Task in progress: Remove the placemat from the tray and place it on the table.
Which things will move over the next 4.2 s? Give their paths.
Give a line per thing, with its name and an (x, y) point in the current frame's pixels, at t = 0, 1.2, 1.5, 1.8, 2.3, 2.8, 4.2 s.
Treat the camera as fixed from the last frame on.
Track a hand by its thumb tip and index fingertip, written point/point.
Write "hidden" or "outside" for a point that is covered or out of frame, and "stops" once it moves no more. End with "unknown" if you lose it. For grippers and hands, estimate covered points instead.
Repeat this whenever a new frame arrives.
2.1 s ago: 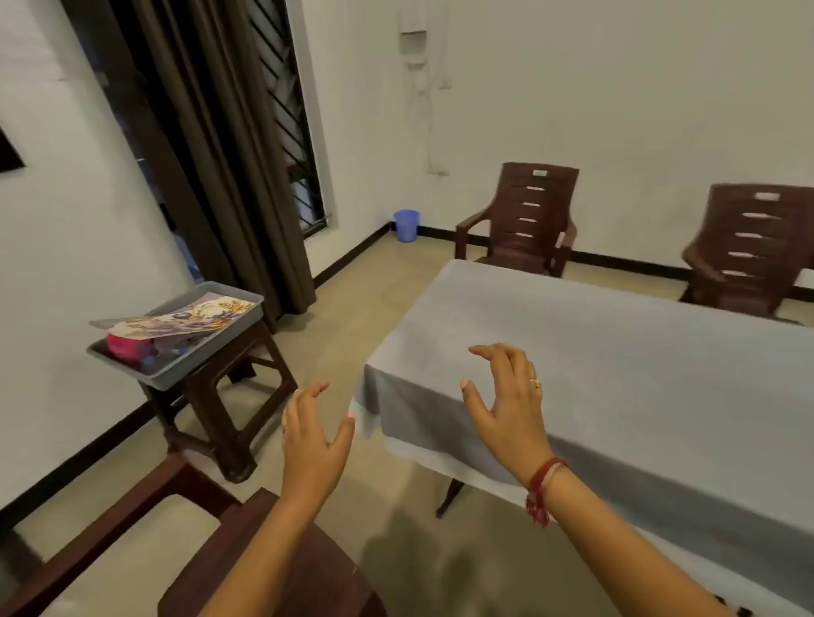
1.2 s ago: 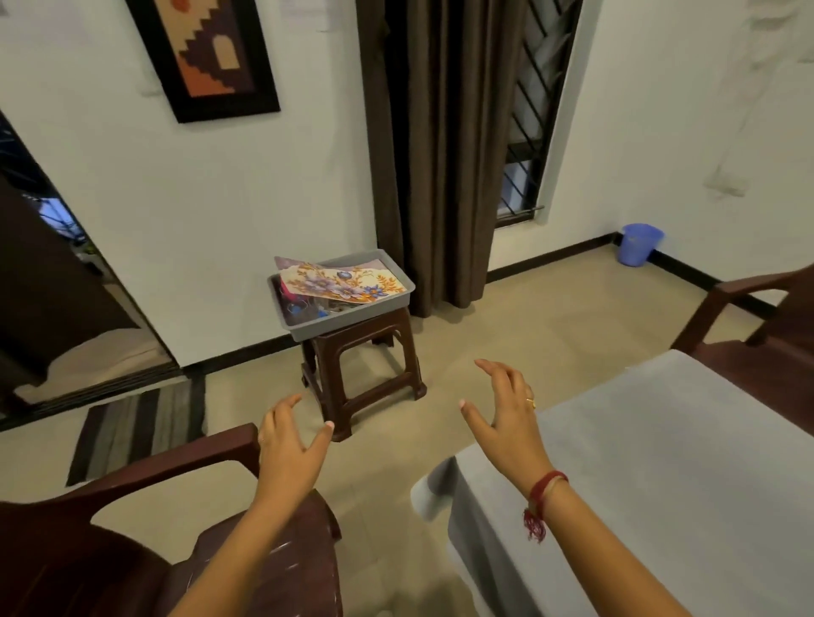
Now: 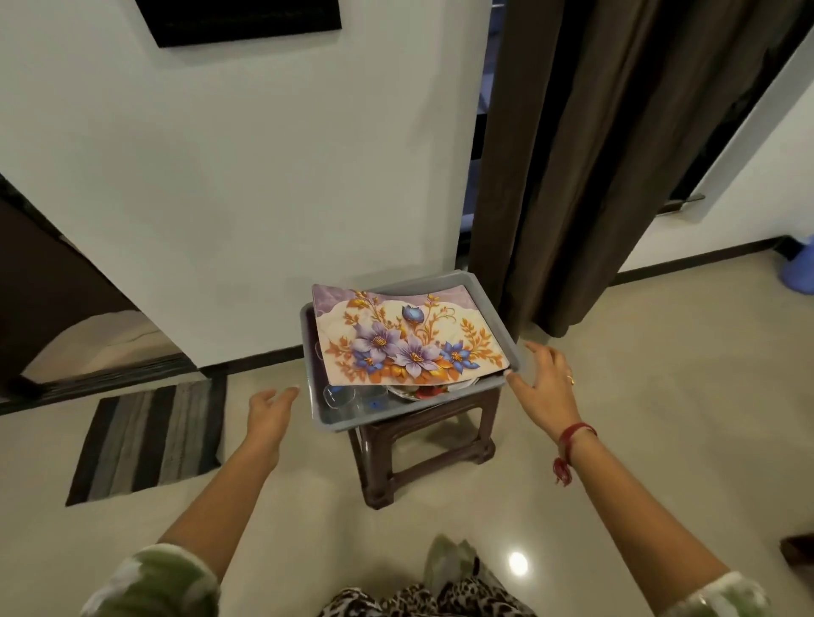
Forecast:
grey plastic tray: (410, 354) (408, 354) (402, 340) (366, 361) outside outside outside
floral placemat: (407, 337) (402, 332) (394, 320) (352, 340) outside outside outside
left hand: (295, 385)/(273, 389) (332, 330)/(329, 355) (314, 327)/(312, 352) (248, 388)/(252, 410) outside unknown
right hand: (506, 369)/(525, 344) (489, 317)/(494, 315) (482, 292)/(486, 289) (439, 276)/(440, 271) (292, 432)/(284, 416) outside outside

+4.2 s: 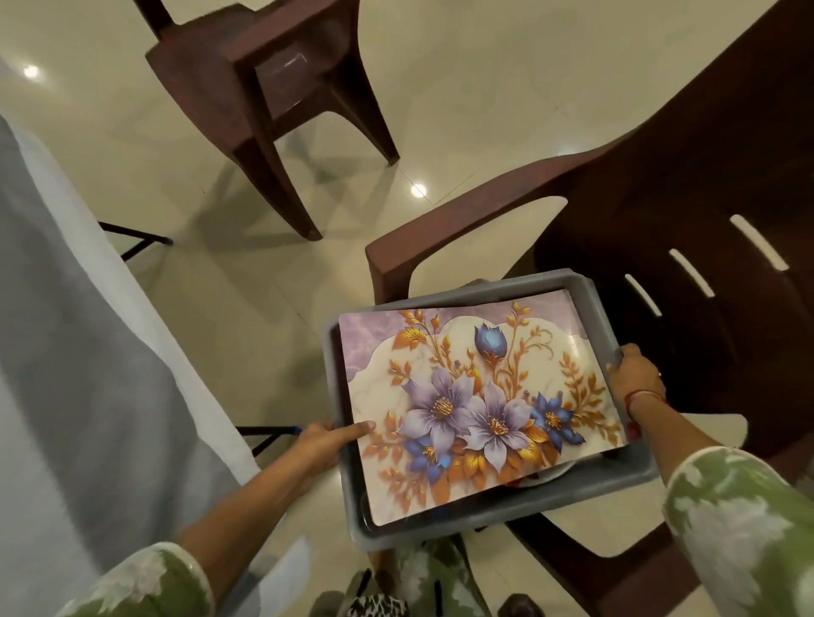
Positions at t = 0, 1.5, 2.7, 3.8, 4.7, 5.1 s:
grey plastic tray: (486, 407) (498, 450) (498, 450) hidden hidden hidden
floral placemat: (477, 405) (507, 413) outside outside outside outside
floral placemat: hidden hidden hidden hidden outside (179, 595)
left hand: (373, 428)/(360, 430) (430, 444)/(432, 427) outside outside outside outside
right hand: (611, 366)/(623, 360) (524, 519)/(516, 500) outside outside outside outside

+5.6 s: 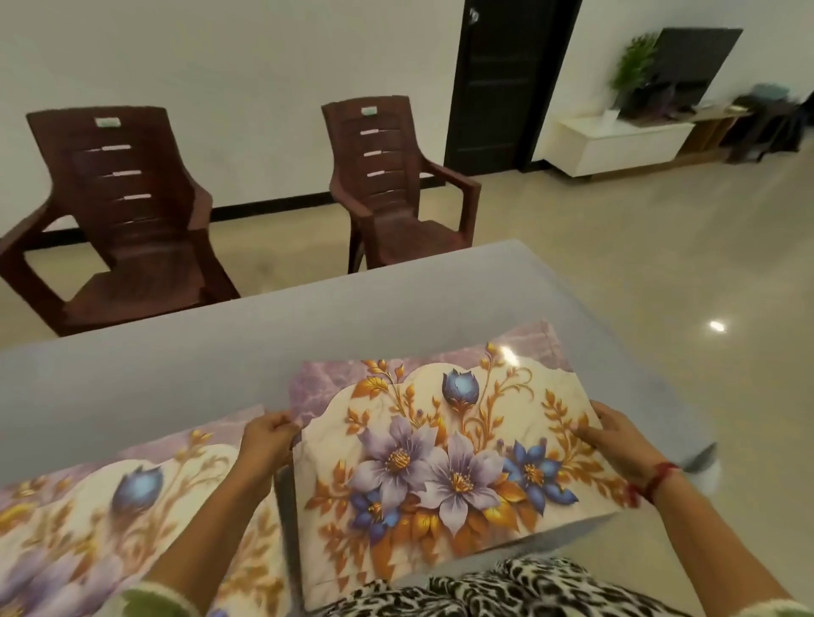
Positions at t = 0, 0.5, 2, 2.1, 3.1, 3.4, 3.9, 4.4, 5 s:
floral placemat: (452, 458) (505, 402) (689, 342) (689, 330) (594, 216) (561, 193) (487, 204) (466, 231) (452, 274)
floral placemat: hidden (432, 513) (499, 377) stops
left hand: (302, 424)/(308, 428) (378, 403)/(371, 400) (586, 313)/(590, 306) (592, 304)/(596, 299) (550, 231)/(553, 225) (535, 223)/(528, 220) (501, 250)/(497, 246) (532, 273)/(526, 273) (534, 277)/(530, 273)
right hand: (576, 429)/(568, 413) (603, 360)/(594, 348) (795, 357)/(784, 346) (788, 341)/(776, 331) (623, 193)/(617, 187) (575, 162)/(568, 159) (472, 167)/(466, 165) (405, 199)/(401, 199) (365, 276)/(364, 286)

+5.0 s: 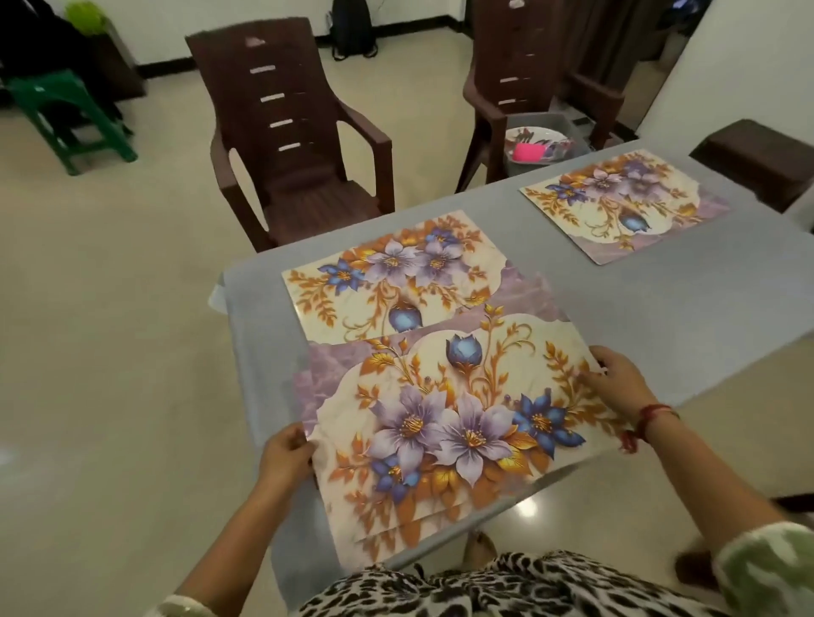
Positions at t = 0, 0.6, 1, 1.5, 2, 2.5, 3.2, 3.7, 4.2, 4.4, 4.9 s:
floral placemat: (452, 420) (490, 377) (590, 363) (684, 325) (679, 308) (686, 309) (674, 314) (699, 297) (677, 283) stops
floral placemat: (623, 201) (623, 201) (623, 201) (623, 201) (623, 201) (613, 192) (612, 190) stops
floral placemat: (369, 541) (349, 472) (398, 420) (398, 420) (398, 420) (398, 420) (398, 420) (398, 420) (418, 434) (429, 431) (438, 436)
left hand: (309, 450)/(319, 441) (359, 409)/(321, 392) (522, 345)/(500, 327) (646, 294)/(610, 275) (690, 267)/(623, 249) (699, 243)/(614, 226) (695, 230)/(611, 223) (630, 281)/(592, 262) (526, 366)/(461, 373) (529, 369)/(449, 391) (502, 386)/(443, 409)
right hand: (579, 375)/(574, 362) (636, 340)/(627, 331) (736, 322)/(723, 311) outside (794, 244)/(791, 228) (753, 251)/(720, 233) (741, 260)/(721, 246) (759, 274)/(734, 263) (611, 281)/(560, 266) (536, 283)/(517, 262) (505, 280)/(486, 264)

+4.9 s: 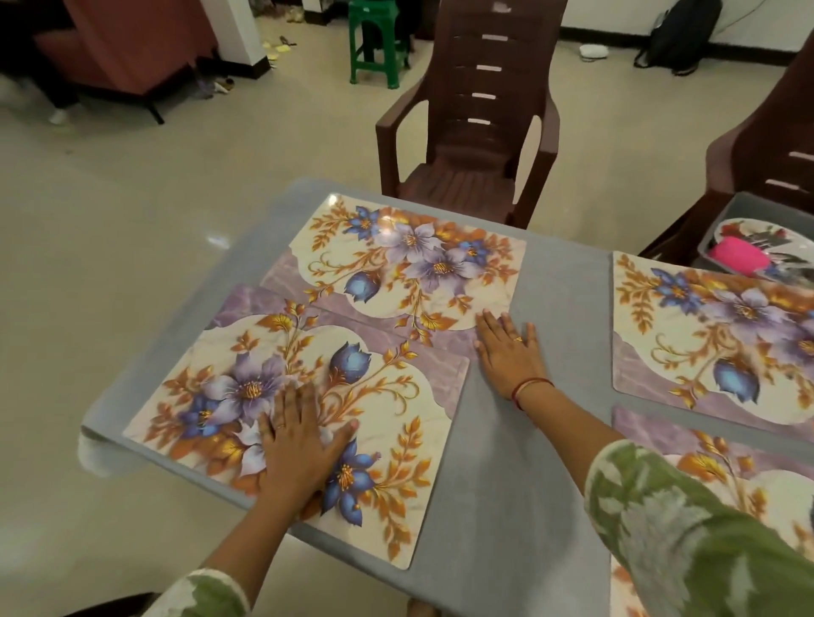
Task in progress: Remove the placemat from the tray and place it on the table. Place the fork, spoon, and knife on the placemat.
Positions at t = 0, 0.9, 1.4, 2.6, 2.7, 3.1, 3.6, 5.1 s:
floral placemat: (299, 413) (482, 375) stops
left hand: (352, 418)/(310, 395) (454, 417)/(424, 366) outside outside outside outside outside outside/(804, 242)
right hand: (480, 340)/(481, 311) outside/(808, 514) outside outside outside outside outside (813, 265)/(799, 268)

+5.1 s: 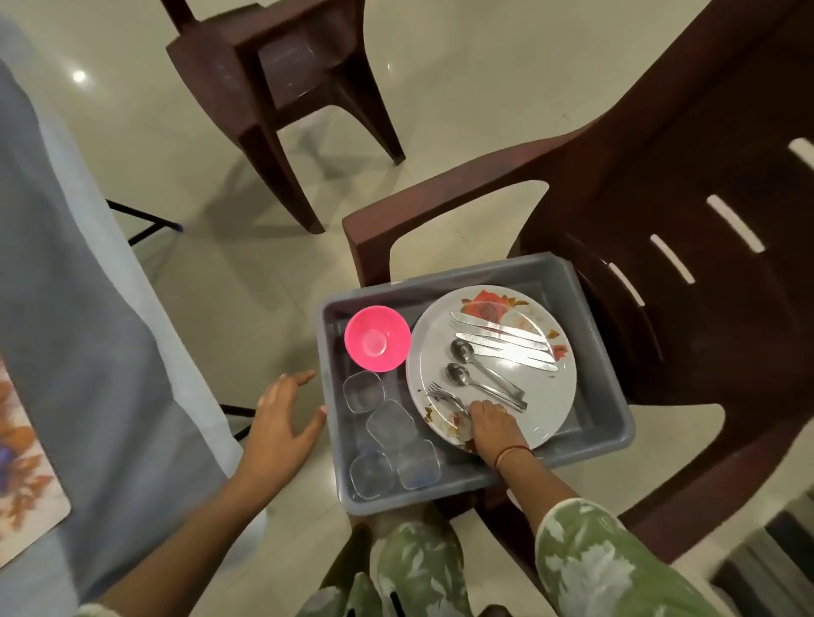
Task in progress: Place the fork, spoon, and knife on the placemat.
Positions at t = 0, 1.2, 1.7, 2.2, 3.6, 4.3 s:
bunch of steel forks: (458, 407) (5, 546) outside outside outside outside
left hand: (325, 404)/(313, 371) outside outside outside outside outside
right hand: (480, 419)/(474, 411) (7, 571)/outside outside outside outside outside

